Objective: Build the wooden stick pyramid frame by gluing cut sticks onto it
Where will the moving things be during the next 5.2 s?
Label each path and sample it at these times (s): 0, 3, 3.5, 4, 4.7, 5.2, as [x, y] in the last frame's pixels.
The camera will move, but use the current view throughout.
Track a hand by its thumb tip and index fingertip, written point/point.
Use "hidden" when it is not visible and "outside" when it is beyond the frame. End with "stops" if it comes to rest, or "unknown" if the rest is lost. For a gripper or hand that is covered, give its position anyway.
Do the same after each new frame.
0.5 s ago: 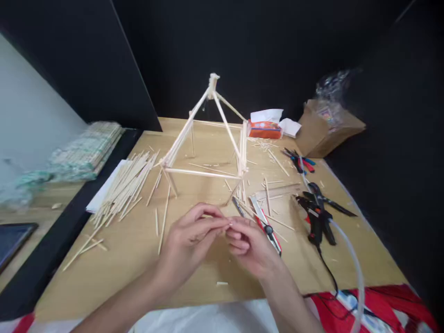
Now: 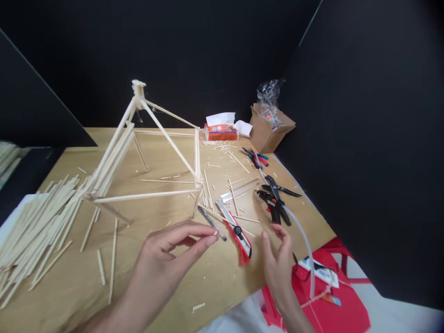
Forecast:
black hot glue gun: [273, 207] hidden hidden [273, 247] [276, 201] [278, 210]
short cut wooden stick piece: [216, 233] [181, 230] [183, 229] [183, 233] [196, 232] [196, 231]
left hand: [213, 239]/[217, 239] [177, 236]/[167, 241] [178, 235]/[168, 240] [180, 238]/[167, 243] [195, 236]/[172, 235] [196, 236]/[173, 233]

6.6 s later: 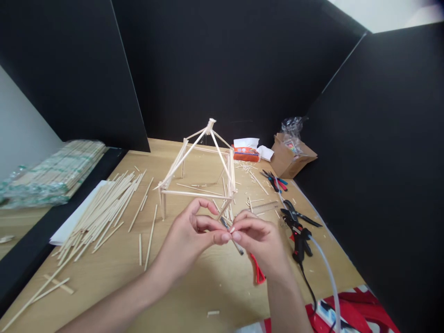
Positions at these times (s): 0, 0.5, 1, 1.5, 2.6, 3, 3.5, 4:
short cut wooden stick piece: [231, 231] [228, 222] [243, 191] [235, 191] [233, 190] [236, 190] [233, 187] [232, 187]
left hand: [232, 235]/[214, 215] [234, 228]/[213, 212] [222, 185]/[212, 179] [232, 185]/[222, 170] stops
right hand: [231, 234]/[230, 232] [228, 224]/[227, 227] [246, 195]/[244, 193] [240, 191]/[239, 193] [236, 194]/[236, 189] [239, 197]/[238, 189] [237, 194]/[233, 186] [238, 195]/[234, 185]

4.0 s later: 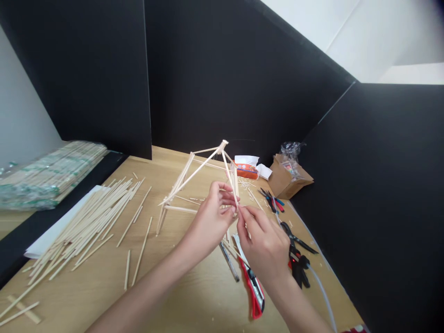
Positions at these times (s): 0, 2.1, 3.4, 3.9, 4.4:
wooden stick pyramid frame: [205, 185] [206, 184] [198, 178] stops
left hand: [237, 207]/[232, 192] [232, 209]/[227, 194] [208, 205]/[214, 201] [220, 195]/[221, 192] [223, 198]/[221, 195]

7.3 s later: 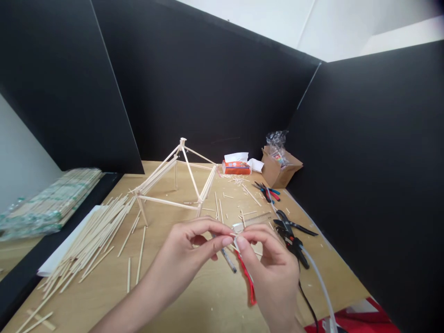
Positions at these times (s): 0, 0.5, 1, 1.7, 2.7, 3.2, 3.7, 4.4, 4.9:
short cut wooden stick piece: [234, 238] [195, 229] [199, 227] [201, 202] [202, 202] [201, 202] [203, 203] [223, 218] [211, 214]
left hand: [235, 237]/[237, 240] [195, 233]/[193, 237] [198, 224]/[197, 231] [198, 196]/[191, 184] [199, 196]/[192, 183] [201, 195]/[192, 183] [194, 193]/[190, 182] [223, 221]/[225, 218] [210, 216]/[206, 212]
right hand: [241, 239]/[239, 243] [215, 243]/[211, 233] [210, 233]/[202, 229] [208, 206]/[203, 202] [207, 206]/[202, 204] [208, 206]/[201, 203] [211, 208]/[204, 205] [225, 221]/[224, 225] [237, 227]/[235, 226]

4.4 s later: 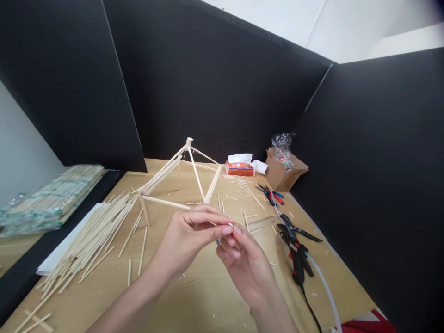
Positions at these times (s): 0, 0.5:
short cut wooden stick piece: [231, 225] [219, 220]
left hand: [232, 229]/[234, 225] [219, 223]/[215, 218]
right hand: [233, 227]/[232, 231] [245, 234]/[242, 232]

